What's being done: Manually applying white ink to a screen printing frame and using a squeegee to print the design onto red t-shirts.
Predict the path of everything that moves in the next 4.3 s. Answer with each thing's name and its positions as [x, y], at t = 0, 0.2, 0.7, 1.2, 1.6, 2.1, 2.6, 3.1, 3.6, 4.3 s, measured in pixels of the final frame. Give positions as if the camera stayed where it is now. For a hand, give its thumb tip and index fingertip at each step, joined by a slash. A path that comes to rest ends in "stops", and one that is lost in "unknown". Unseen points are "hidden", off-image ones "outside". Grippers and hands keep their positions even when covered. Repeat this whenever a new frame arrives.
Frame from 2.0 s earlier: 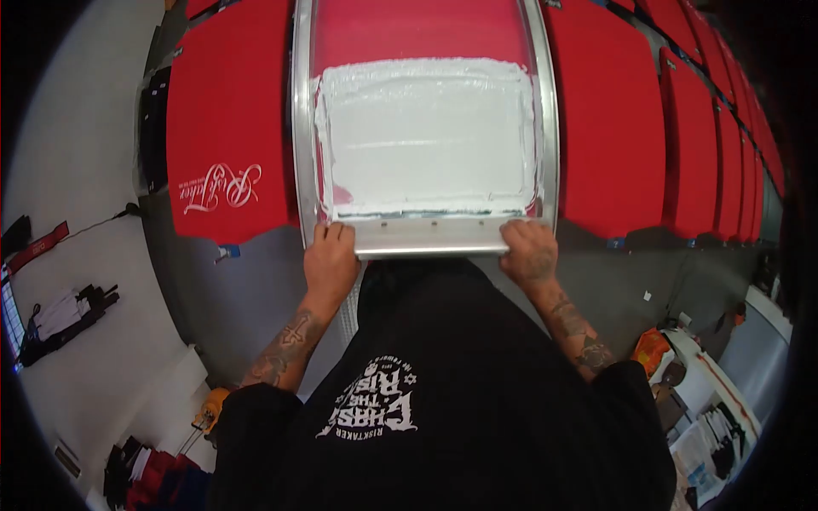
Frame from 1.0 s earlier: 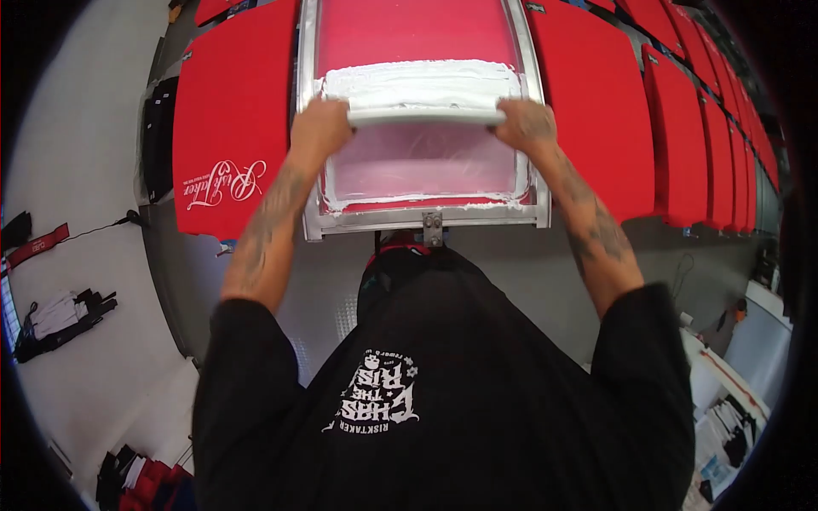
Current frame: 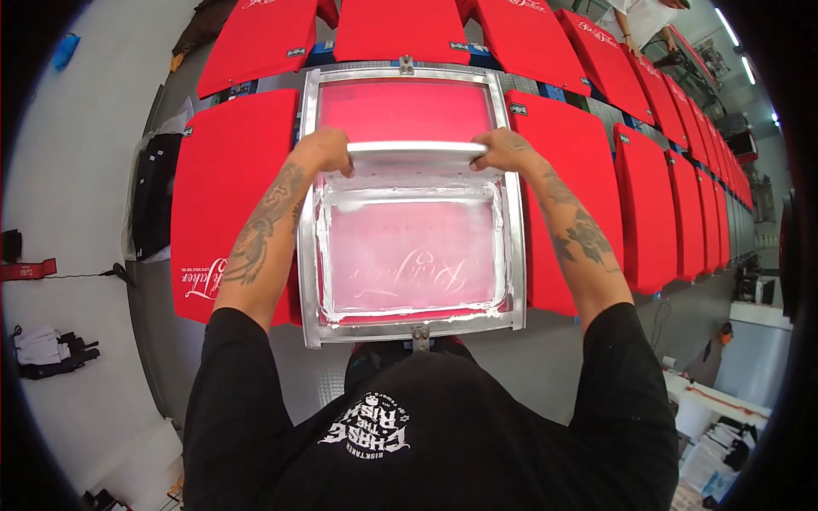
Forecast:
aluminum squeegee: [415, 158] [408, 176] [403, 168] [412, 258] [422, 293] [507, 220] [611, 232] [613, 215] [617, 221] [611, 202]
aluminum screen printing frame: [410, 194] [410, 194] [399, 196] [406, 190] [406, 194] [409, 194] [524, 203] [539, 194] [536, 216] [527, 226]
left hand: [346, 178]/[338, 161] [359, 210]/[350, 184] [420, 344]/[417, 359] [429, 338]/[428, 355] [426, 349]/[416, 361] [298, 293]/[302, 297] [427, 284]/[423, 299] [456, 269]/[446, 290] [472, 271]/[460, 284] [471, 276]/[470, 286]
right hand: [477, 171]/[473, 155] [449, 181]/[445, 165] [434, 171]/[419, 154] [449, 260]/[438, 250] [458, 306]/[454, 290] [518, 233]/[508, 224] [621, 246]/[610, 237] [622, 221]/[612, 219] [625, 224]/[615, 224] [625, 218]/[619, 212]

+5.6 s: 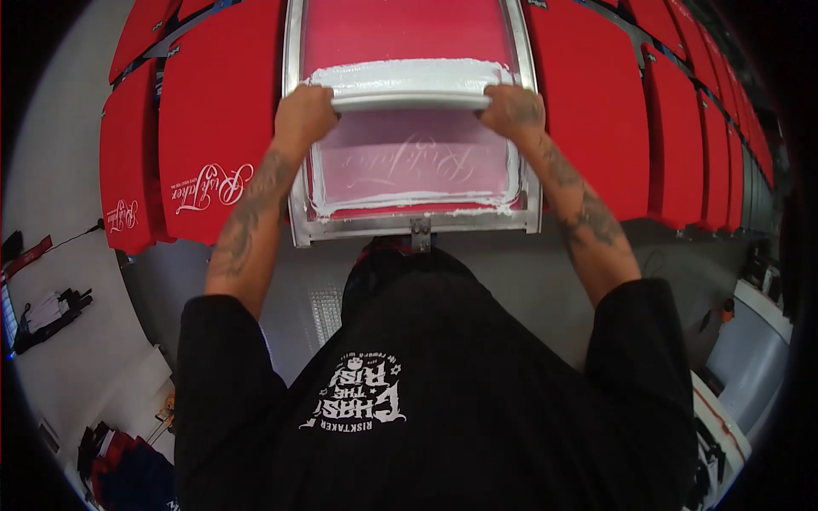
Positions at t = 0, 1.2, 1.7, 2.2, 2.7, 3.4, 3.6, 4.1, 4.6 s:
aluminum squeegee: [409, 100] [411, 90] [414, 47] [410, 53] [411, 99] [498, 110] [536, 116] [544, 134] [544, 130]
aluminum screen printing frame: [412, 92] [412, 92] [412, 92] [409, 81] [408, 88] [399, 97] [413, 88] [440, 96] [443, 103]
left hand: [335, 119]/[330, 113] [329, 100]/[328, 96] [336, 63]/[330, 42] [424, 239]/[421, 260] [433, 238]/[430, 261] [339, 199]/[328, 201] [297, 188]/[294, 191] [294, 183]/[307, 201] [298, 180]/[307, 199]
right hand: [495, 116]/[496, 111] [486, 101]/[494, 93] [482, 57]/[477, 40] [446, 53]/[436, 39] [450, 104]/[438, 92] [516, 134]/[527, 125] [549, 125]/[541, 122] [557, 148]/[548, 140] [556, 142]/[546, 136]

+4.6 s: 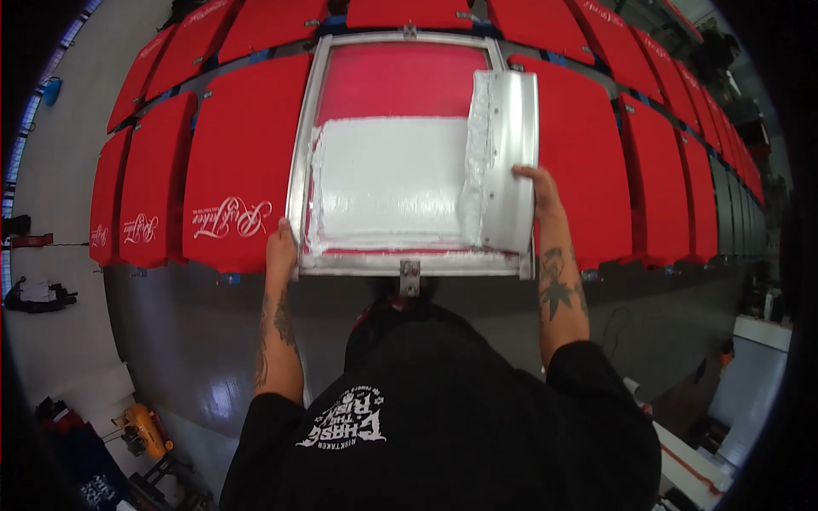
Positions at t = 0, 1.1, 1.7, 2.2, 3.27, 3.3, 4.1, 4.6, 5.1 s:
aluminum squeegee: [504, 160] [407, 138] [413, 256] [406, 161] [413, 208] [414, 195] [404, 117] [402, 113] [412, 196]
left hand: [283, 218]/[291, 241] [312, 209]/[301, 199] [339, 272]/[347, 252] [337, 173]/[336, 166] [342, 223]/[343, 219] [341, 204]/[342, 201] [368, 159]/[360, 142] [420, 281]/[416, 299] [426, 278]/[425, 293]
right hand: [514, 167]/[507, 166] [435, 141]/[430, 129] [488, 257]/[481, 242] [472, 170]/[472, 163] [481, 220]/[482, 213] [480, 202]/[480, 196] [447, 123]/[442, 109] [433, 115]/[424, 102] [454, 196]/[440, 189]

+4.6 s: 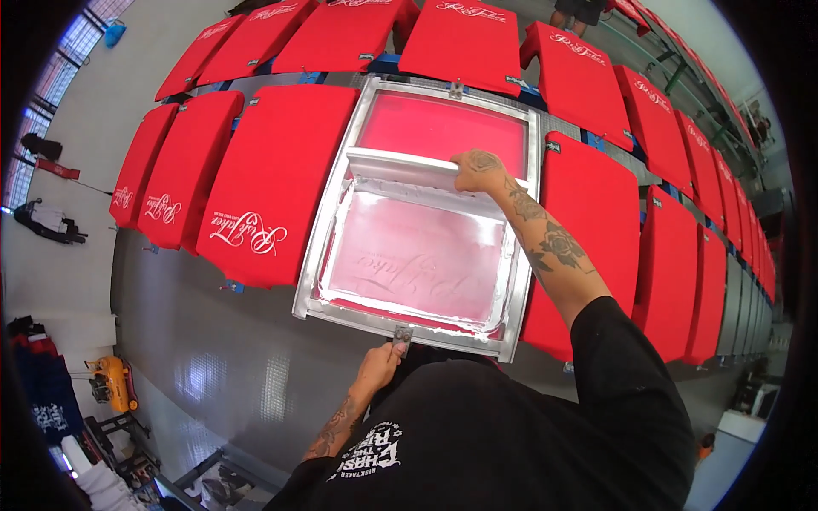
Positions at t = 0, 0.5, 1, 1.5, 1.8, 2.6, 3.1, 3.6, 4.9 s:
aluminum squeegee: [428, 175] [416, 262] [447, 248] [523, 252] [545, 262] [546, 257] [552, 246] [454, 244] [434, 333]
aluminum screen printing frame: [428, 207] [427, 209] [417, 215] [434, 215] [463, 219] [465, 227] [448, 234] [455, 221] [455, 221]
left hand: [403, 344]/[396, 358] [410, 343]/[407, 354] [370, 324]/[362, 331] [304, 265]/[309, 276] [314, 260]/[320, 276] [324, 258]/[329, 270] [334, 267]/[343, 279] [356, 256]/[358, 227] [364, 316]/[369, 311]
right hand: [458, 184]/[453, 167] [456, 274]/[445, 263] [480, 285]/[488, 274] [533, 272]/[530, 260] [549, 287]/[549, 270] [554, 266]/[545, 264] [554, 275]/[553, 263] [485, 255]/[479, 247] [496, 346]/[497, 336]

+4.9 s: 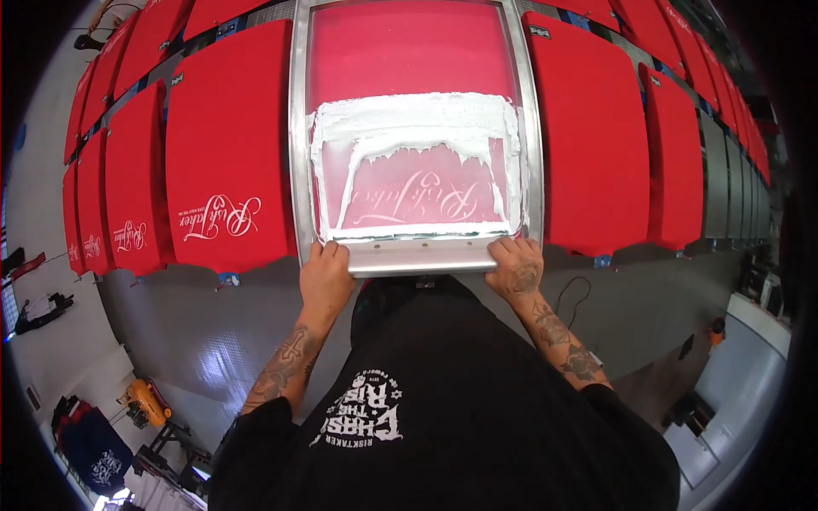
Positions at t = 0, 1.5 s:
aluminum squeegee: [421, 253] [405, 97]
left hand: [339, 256]/[342, 249] [352, 124]/[339, 96]
right hand: [494, 252]/[492, 241] [462, 99]/[454, 87]

